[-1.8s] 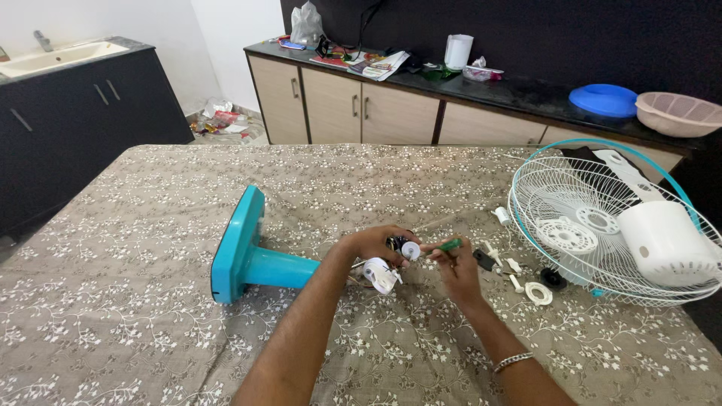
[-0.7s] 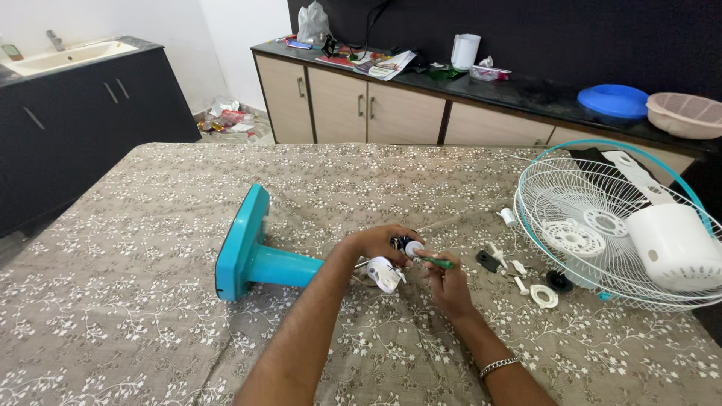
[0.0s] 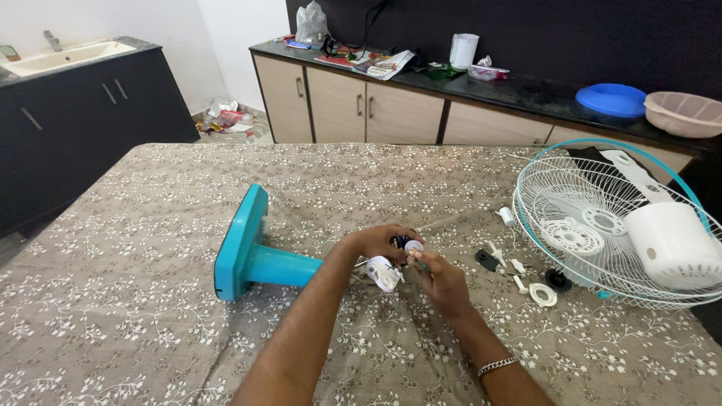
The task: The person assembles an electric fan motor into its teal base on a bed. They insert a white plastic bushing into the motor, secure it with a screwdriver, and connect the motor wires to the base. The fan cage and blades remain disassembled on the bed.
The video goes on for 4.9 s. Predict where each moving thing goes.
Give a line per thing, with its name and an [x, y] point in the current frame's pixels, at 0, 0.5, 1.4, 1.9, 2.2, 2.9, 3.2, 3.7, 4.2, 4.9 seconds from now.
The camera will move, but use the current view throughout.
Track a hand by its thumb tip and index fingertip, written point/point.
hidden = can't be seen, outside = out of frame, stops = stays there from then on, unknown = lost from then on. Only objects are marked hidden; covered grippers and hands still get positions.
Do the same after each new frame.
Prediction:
right hand: [413, 268]/[420, 254] [423, 264]/[429, 245] [409, 271]/[405, 259] [405, 278]/[403, 270] [406, 275]/[405, 265] [413, 277]/[411, 267] [409, 280]/[406, 270] [413, 282]/[410, 273] [411, 280]/[408, 273] [435, 273]/[436, 254]

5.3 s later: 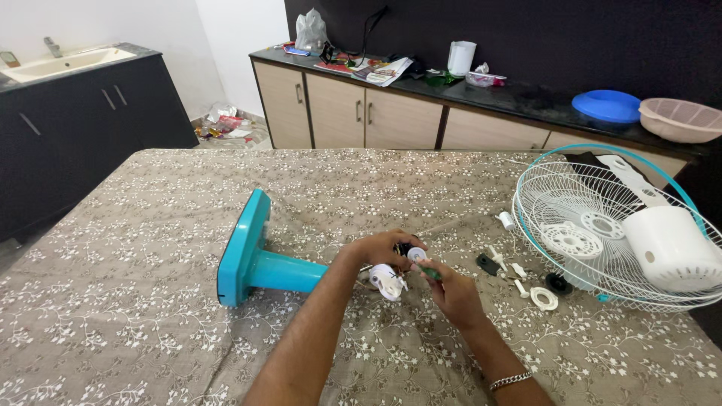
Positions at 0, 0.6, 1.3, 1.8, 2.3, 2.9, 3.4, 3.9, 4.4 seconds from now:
green screwdriver: [429, 272] [446, 267] [463, 261] [484, 301] [482, 314] stops
fan motor with white bracket: [399, 257] [398, 257] [399, 267] [402, 281] [394, 273] [392, 272] [396, 267] [401, 269] [396, 270]
left hand: [410, 272]/[423, 248] [405, 273]/[424, 248] [405, 288]/[424, 262] [411, 309]/[424, 284] [295, 266]/[282, 274] [303, 263]/[284, 265] [297, 263]/[293, 262] [410, 316]/[401, 257] [389, 301]/[394, 260]
right hand: [425, 277]/[426, 259] [416, 283]/[405, 271] [456, 268]/[462, 251] [470, 300]/[475, 289] [406, 262]/[414, 235] [387, 274]/[394, 253] [393, 258]/[406, 248] [428, 254]/[417, 254] [412, 270]/[416, 264]

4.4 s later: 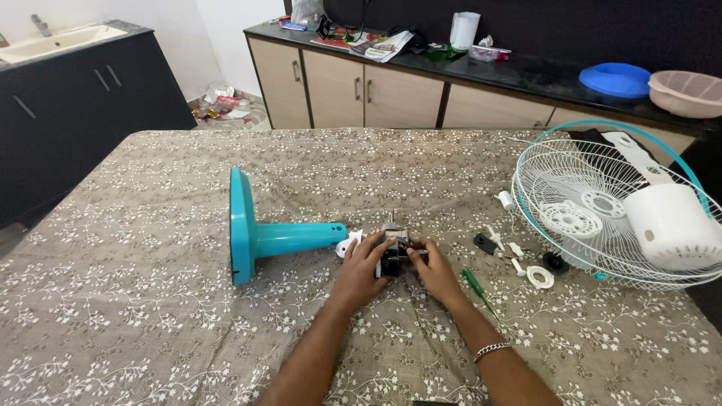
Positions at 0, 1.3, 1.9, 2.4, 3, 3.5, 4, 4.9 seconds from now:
teal fan base: [264, 236] [249, 238] stops
black gearbox cover: [484, 244] [484, 244] [484, 244] [484, 244] [484, 244] [483, 247] [477, 241] [384, 260]
left hand: [387, 281]/[392, 240] [284, 235]/[274, 238] [389, 269]/[367, 240] [383, 272]/[379, 234] [381, 273]/[383, 239] [377, 280]/[373, 232] [359, 259]/[360, 230] [379, 274]/[375, 266]
right hand: [411, 250]/[414, 245] [390, 252]/[398, 226] [400, 247]/[420, 233] [401, 265]/[414, 238] [416, 258]/[416, 260] [480, 236]/[485, 228] [470, 236]/[473, 232] [400, 268]/[396, 262]

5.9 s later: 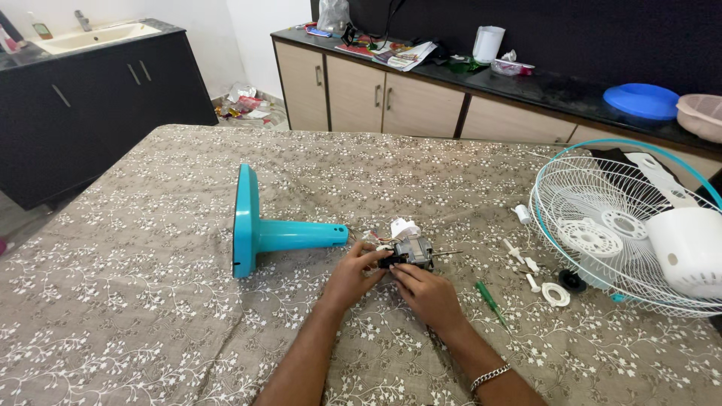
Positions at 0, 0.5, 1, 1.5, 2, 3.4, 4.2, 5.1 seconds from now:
black gearbox cover: [390, 261] [395, 265] [413, 263] [480, 253] stops
white plastic gear shaft: [513, 250] [513, 250] [513, 250] [508, 241] [503, 232] [404, 265] [403, 274] [419, 256]
left hand: [385, 274]/[389, 253] [384, 277]/[387, 260] [377, 260]/[373, 256] [374, 250]/[373, 253] [373, 238]/[375, 240] [393, 270]/[397, 255] [409, 284]/[405, 272] [383, 252]/[376, 243]
right hand: [397, 283]/[393, 267] [399, 281]/[406, 267] [418, 268]/[424, 248] [480, 252]/[492, 244] [495, 242]/[508, 232] [419, 274]/[414, 262] [417, 275]/[415, 284] [430, 266]/[427, 264]

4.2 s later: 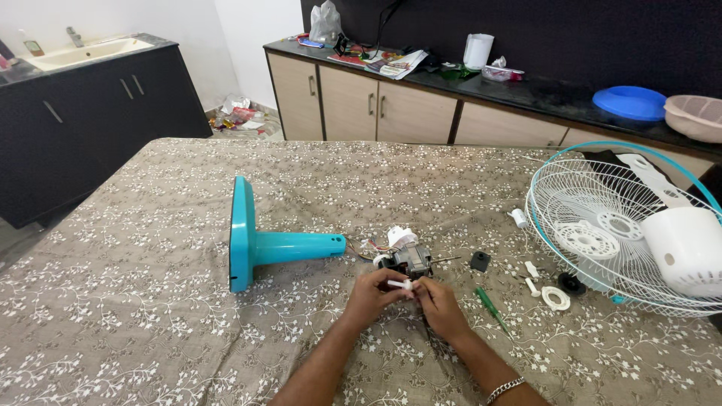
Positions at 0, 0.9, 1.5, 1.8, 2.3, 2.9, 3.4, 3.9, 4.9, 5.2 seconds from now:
white plastic gear shaft: [403, 284] [418, 265] [442, 252] [434, 253] [418, 265] [408, 271] [401, 273] [398, 274] stops
left hand: [408, 294]/[403, 281] [381, 261]/[374, 253] [396, 278]/[389, 259] [398, 270]/[389, 254] [395, 269]/[385, 247] [392, 275]/[382, 252] [392, 277]/[380, 251] stops
right hand: [416, 284]/[414, 293] [428, 275]/[425, 273] [445, 265]/[444, 260] [439, 267]/[442, 264] [422, 275]/[423, 274] [412, 287]/[414, 283] [405, 288]/[404, 283] [403, 289]/[404, 281] [398, 284]/[399, 280] [397, 282]/[401, 276]

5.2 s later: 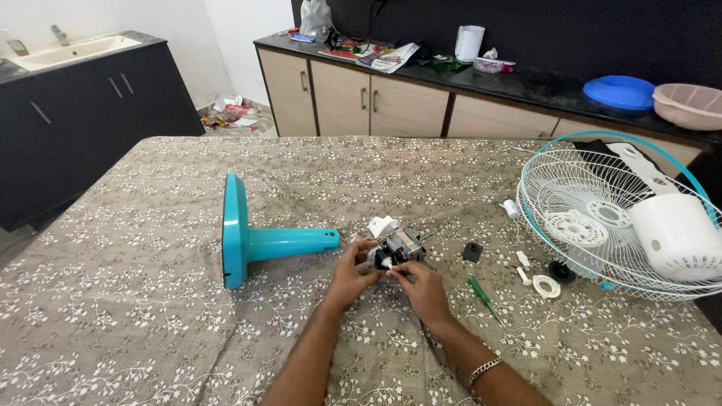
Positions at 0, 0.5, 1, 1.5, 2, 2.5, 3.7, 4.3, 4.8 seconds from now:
left hand: [384, 275]/[375, 243] [384, 276]/[375, 246] [384, 274]/[368, 245] [381, 273]/[365, 244] [381, 273]/[373, 255] [383, 273]/[376, 254] [362, 256]/[367, 242] [366, 257]/[367, 245] [367, 259]/[368, 247]
right hand: [390, 275]/[394, 269] [392, 268]/[391, 268] [390, 269]/[398, 276] [387, 263]/[386, 279] [389, 271]/[397, 274] [391, 262]/[388, 273] [381, 262]/[394, 268] [385, 260]/[381, 275] [384, 270]/[394, 270]

